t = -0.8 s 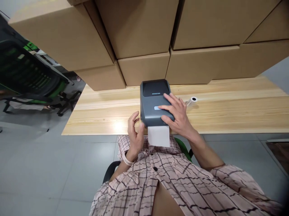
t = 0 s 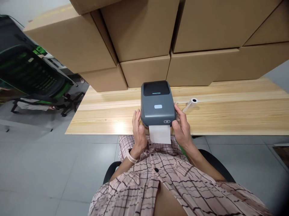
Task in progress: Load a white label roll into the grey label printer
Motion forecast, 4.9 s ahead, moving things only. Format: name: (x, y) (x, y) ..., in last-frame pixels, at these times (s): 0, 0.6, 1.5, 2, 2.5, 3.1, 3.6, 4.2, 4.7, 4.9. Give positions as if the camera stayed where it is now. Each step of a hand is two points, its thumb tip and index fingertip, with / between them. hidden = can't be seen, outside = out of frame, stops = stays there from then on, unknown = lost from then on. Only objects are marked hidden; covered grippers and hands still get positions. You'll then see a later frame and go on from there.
grey label printer lid: (158, 103) (156, 62) (156, 58) stops
large white label roll: hidden (156, 100) (154, 101) (191, 82) (176, 95) (174, 92) stops
small white label roll: (192, 104) (192, 104) (192, 104) (192, 104) (192, 104) (196, 103) (155, 106) (152, 107) stops
left hand: (141, 125)/(141, 111) (146, 102)/(141, 95) (144, 105)/(145, 98) (144, 105)/(145, 98) (144, 105)/(145, 98) (145, 105)/(146, 98) (145, 104)/(145, 98) (145, 104)/(145, 97) (146, 103)/(143, 97) (147, 102)/(141, 90)
right hand: (172, 121)/(175, 105) (168, 46)/(172, 29) (151, 108)/(147, 97) (186, 84)/(185, 64) (175, 94)/(174, 78) (195, 105)/(194, 101) (152, 107)/(146, 103) (153, 112)/(149, 105) (154, 118)/(151, 114) (153, 118)/(150, 114)

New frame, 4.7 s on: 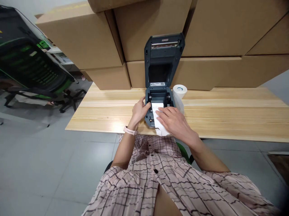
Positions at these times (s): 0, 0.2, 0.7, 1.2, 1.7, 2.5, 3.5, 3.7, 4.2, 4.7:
grey label printer lid: (163, 60) (163, 60) (163, 60) (163, 60) (163, 60) (163, 60) (164, 96) (162, 104) stops
left hand: (149, 103)/(147, 97) (150, 102)/(145, 90) (152, 102)/(153, 91) (153, 102)/(153, 91) (153, 102)/(153, 92) (153, 103)/(151, 92) (142, 120)/(138, 108) (151, 116)/(142, 102) (152, 121)/(144, 111) (169, 127)/(167, 135)
right hand: (157, 117)/(154, 114) (157, 117)/(153, 114) (158, 118)/(153, 113) (159, 118)/(157, 118) (160, 121)/(157, 118) (163, 119)/(159, 116) (178, 100)/(170, 97) (171, 115)/(165, 111) stops

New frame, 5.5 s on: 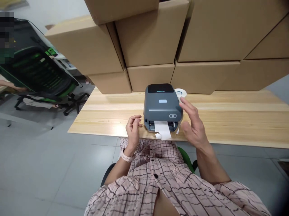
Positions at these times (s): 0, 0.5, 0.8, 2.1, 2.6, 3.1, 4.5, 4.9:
grey label printer lid: (163, 103) (162, 73) (160, 67) stops
large white label roll: (181, 95) (181, 95) (181, 95) (181, 95) (182, 96) (164, 103) (159, 104) (159, 104)
left hand: (138, 117)/(140, 116) (152, 107)/(148, 98) (151, 108)/(147, 99) (148, 108)/(147, 97) (149, 108)/(142, 95) (148, 107)/(143, 94) (148, 108)/(146, 96) (149, 106)/(145, 97)
right hand: (180, 122)/(179, 103) (166, 65)/(177, 32) (168, 58)/(176, 32) (197, 113)/(193, 98) (179, 101)/(174, 95) (159, 111)/(157, 102) (155, 131)/(152, 120) (154, 131)/(152, 120)

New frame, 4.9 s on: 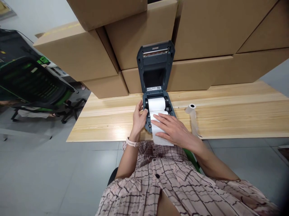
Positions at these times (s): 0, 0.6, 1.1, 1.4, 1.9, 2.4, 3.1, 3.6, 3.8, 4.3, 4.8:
grey label printer lid: (155, 67) (155, 67) (159, 106) (159, 108) (159, 108) (159, 108) (160, 109) (160, 107) (161, 88) (154, 68) (156, 67)
left hand: (147, 108)/(143, 99) (159, 125)/(144, 109) (160, 131)/(138, 113) (150, 120)/(138, 110) (153, 126)/(141, 115) (164, 138)/(163, 142) (151, 128)/(142, 116) (144, 126)/(142, 112) (136, 104)/(140, 94) (147, 109)/(144, 102) (146, 110)/(147, 103)
right hand: (155, 133)/(151, 122) (180, 41)/(172, 37) (176, 108)/(163, 102) (171, 115)/(177, 99) (171, 115)/(177, 99) (171, 114)/(175, 98) (169, 122)/(168, 110) (182, 122)/(177, 106) (181, 102)/(180, 79) (163, 54)/(169, 37) (152, 109)/(148, 97)

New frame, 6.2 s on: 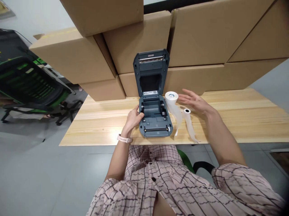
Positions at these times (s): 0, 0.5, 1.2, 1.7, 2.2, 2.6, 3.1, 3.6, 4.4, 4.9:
small white label roll: (186, 113) (195, 113) (150, 116) (150, 116) (150, 116) (152, 116) (153, 116) (153, 116) (154, 116) (154, 121)
right hand: (182, 103)/(180, 92) (195, 116)/(188, 113) (150, 118)/(143, 111) (155, 143)/(147, 123) (156, 132)/(147, 127) (157, 133)/(149, 128) (157, 133)/(150, 129) (158, 134)/(149, 129) (174, 126)/(166, 115) (182, 53)/(162, 55)

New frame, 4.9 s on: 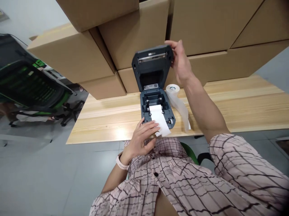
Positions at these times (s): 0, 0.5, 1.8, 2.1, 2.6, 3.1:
grey label printer lid: (153, 68) (156, 106) (155, 106) (155, 106) (157, 96) (151, 69)
left hand: (153, 137)/(161, 127) (149, 114)/(139, 102) (161, 132)/(162, 143) (135, 126)/(142, 129) (139, 116)/(140, 106) (148, 106)/(144, 96)
right hand: (182, 40)/(161, 45) (162, 113)/(157, 107) (166, 117)/(156, 112) (157, 120)/(155, 114) (176, 112)/(174, 91) (167, 53)/(165, 30)

